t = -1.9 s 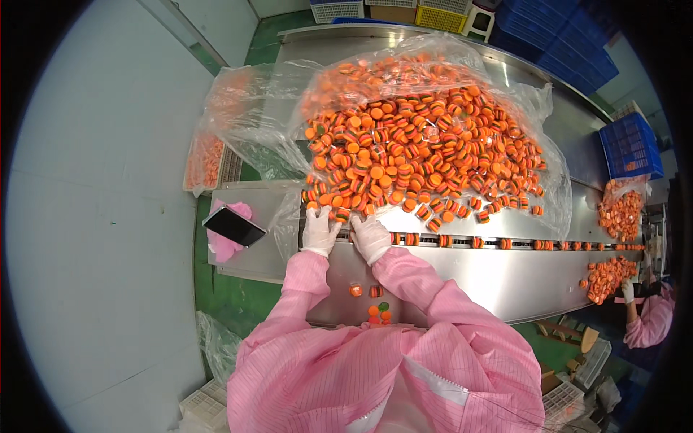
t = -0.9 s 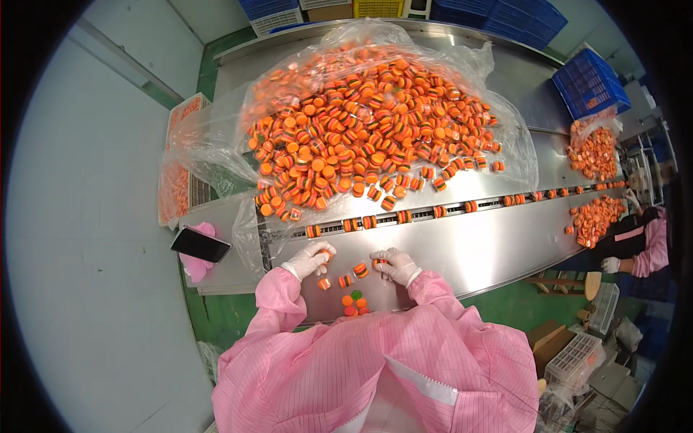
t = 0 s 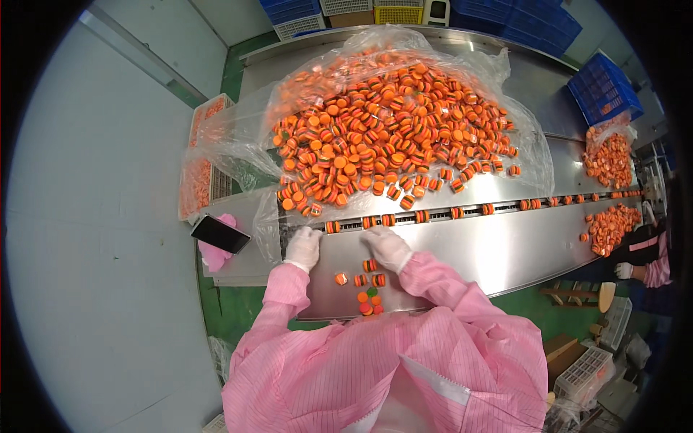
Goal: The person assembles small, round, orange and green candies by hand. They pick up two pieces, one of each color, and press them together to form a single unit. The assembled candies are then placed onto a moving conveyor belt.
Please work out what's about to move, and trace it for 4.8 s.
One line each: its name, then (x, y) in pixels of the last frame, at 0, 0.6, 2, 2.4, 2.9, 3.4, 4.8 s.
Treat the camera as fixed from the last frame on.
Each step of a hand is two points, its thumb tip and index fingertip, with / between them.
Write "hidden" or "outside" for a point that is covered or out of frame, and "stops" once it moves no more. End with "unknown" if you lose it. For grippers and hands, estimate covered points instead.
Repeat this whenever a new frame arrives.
striped orange burger candy: hidden hidden hidden hidden hidden (414, 204) (351, 216)
left hand: (315, 242)/(318, 234) (311, 231)/(306, 214) (417, 111)/(415, 97) (404, 105)/(404, 100) (399, 112)/(398, 95) (410, 206)/(417, 186) (349, 217)/(346, 209)
right hand: (372, 243)/(364, 236) (379, 157)/(378, 156) (458, 194)/(462, 180) (492, 254)/(500, 243) (515, 256)/(534, 245) (436, 217)/(435, 199) (402, 217)/(402, 212)

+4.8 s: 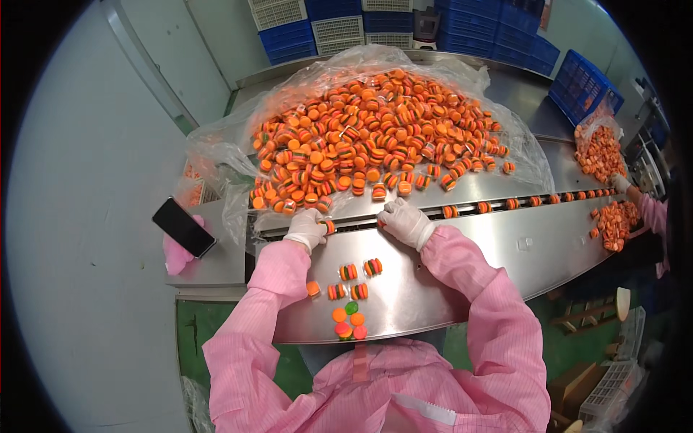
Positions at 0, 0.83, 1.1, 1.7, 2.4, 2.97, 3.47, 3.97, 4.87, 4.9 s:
striped orange burger candy: (378, 194) (367, 198) (352, 213) hidden hidden hidden hidden hidden hidden hidden
striped orange burger candy: hidden hidden (331, 231) (365, 224) hidden hidden hidden hidden hidden hidden
striped orange burger candy: hidden hidden hidden (357, 187) (335, 231) (380, 223) hidden hidden hidden hidden
striped orange burger candy: hidden hidden hidden (401, 188) (378, 221) hidden hidden hidden hidden hidden
striped orange burger candy: hidden hidden hidden hidden (414, 179) (417, 190) (393, 221) hidden hidden hidden
striped orange burger candy: hidden hidden hidden hidden hidden hidden (351, 221) (372, 224) hidden hidden
striped orange burger candy: hidden hidden hidden hidden (405, 176) (405, 176) (405, 176) (401, 187) (360, 225) (360, 225)
striped orange burger candy: hidden hidden hidden hidden hidden hidden (445, 183) (445, 183) (410, 196) (394, 203)
left hand: (325, 228)/(323, 220) (332, 207)/(331, 197) (329, 234)/(331, 223) (353, 188)/(360, 179) (332, 231)/(329, 223) (381, 193)/(386, 188) (345, 219)/(353, 213) (364, 191)/(361, 185) (308, 211)/(312, 201) (299, 208)/(303, 197)
right hand: (386, 224)/(386, 219) (370, 204)/(364, 192) (362, 220)/(353, 210) (411, 200)/(410, 193) (397, 206)/(395, 201) (417, 191)/(414, 183) (396, 213)/(396, 207) (401, 191)/(401, 183) (410, 198)/(412, 194) (395, 205)/(397, 202)

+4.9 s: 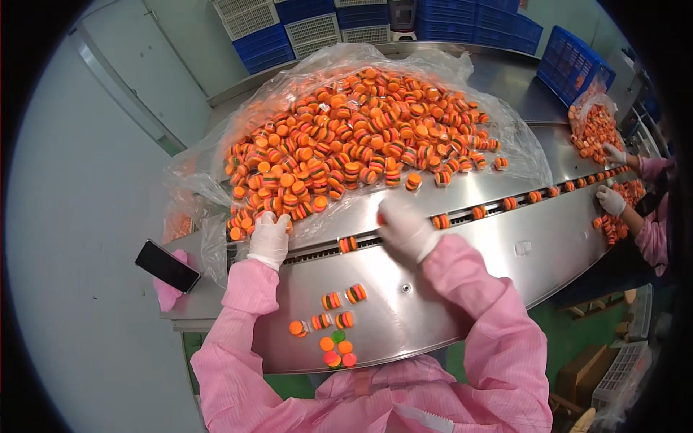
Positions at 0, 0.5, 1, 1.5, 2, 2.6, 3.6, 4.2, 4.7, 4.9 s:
striped orange burger candy: (382, 218) (345, 246) hidden hidden hidden hidden hidden hidden hidden hidden
striped orange burger candy: (286, 225) (312, 235) (342, 245) hidden hidden hidden hidden hidden hidden hidden
striped orange burger candy: (413, 182) (393, 198) (372, 216) (341, 246) hidden hidden hidden hidden hidden hidden
striped orange burger candy: hidden hidden hidden (291, 223) (313, 255) (338, 245) hidden hidden hidden hidden
striped orange burger candy: hidden hidden hidden hidden hidden hidden (356, 204) (347, 245) (383, 236) hidden
striped orange burger candy: hidden hidden hidden hidden hidden hidden hidden (305, 252) (334, 246) hidden
striped orange burger candy: hidden hidden hidden hidden hidden hidden hidden (393, 174) (397, 176) (383, 190)
left hand: (283, 231)/(285, 219) (295, 257)/(301, 247) (290, 210)/(293, 195) (292, 244)/(307, 232) (304, 259)/(311, 246) (308, 212)/(314, 206) (294, 219)/(299, 212) (299, 251)/(305, 243) (276, 218)/(278, 212) (280, 226)/(284, 219)
right hand: (383, 221)/(385, 216) (399, 202)/(398, 191) (367, 212)/(366, 213) (361, 211)/(364, 198) (393, 189)/(391, 179) (392, 188)/(392, 178) (356, 213)/(365, 200) (356, 233)/(359, 224) (399, 181)/(398, 167) (382, 206)/(379, 190)

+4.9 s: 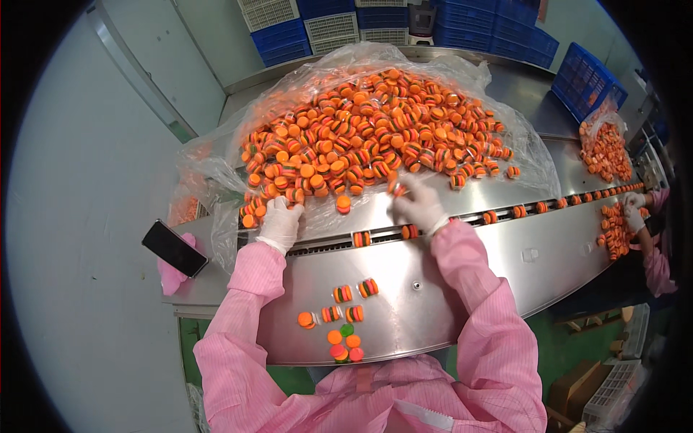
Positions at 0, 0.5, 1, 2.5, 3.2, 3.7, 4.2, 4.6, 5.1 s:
striped orange burger candy: (397, 188) (355, 240) hidden hidden hidden hidden hidden hidden hidden
striped orange burger candy: hidden (325, 241) (355, 240) hidden hidden hidden hidden hidden hidden
striped orange burger candy: hidden hidden hidden (327, 221) (357, 240) hidden hidden hidden hidden
striped orange burger candy: hidden hidden hidden hidden (361, 214) (352, 241) hidden hidden hidden
striped orange burger candy: hidden hidden hidden hidden hidden (304, 234) (341, 248) hidden hidden
striped orange burger candy: hidden hidden hidden hidden hidden hidden (367, 176) (391, 210) (381, 236)
left hand: (292, 217)/(296, 211) (318, 252)/(325, 241) (285, 232)/(285, 215) (329, 225)/(327, 218) (290, 216)/(286, 207) (306, 237)/(305, 226) (334, 254)/(341, 245) (320, 227)/(323, 218) (319, 251)/(324, 242)
right hand: (395, 204)/(394, 189) (391, 198)/(382, 182) (373, 189)/(373, 178) (367, 244)/(368, 240) (362, 217)/(357, 207) (370, 198)/(376, 188) (369, 181)/(369, 172) (392, 206)/(388, 201) (377, 187)/(371, 174)

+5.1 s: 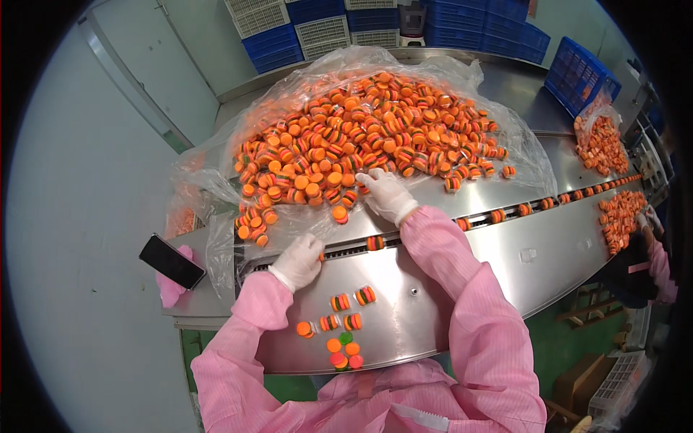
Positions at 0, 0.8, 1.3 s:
striped orange burger candy: (321, 257) (349, 248) hidden
striped orange burger candy: (364, 189) (393, 240) hidden
left hand: (314, 260)/(318, 251) (281, 226)/(279, 212) (307, 260)/(312, 254)
right hand: (370, 193)/(363, 181) (398, 242)/(393, 238) (362, 204)/(359, 195)

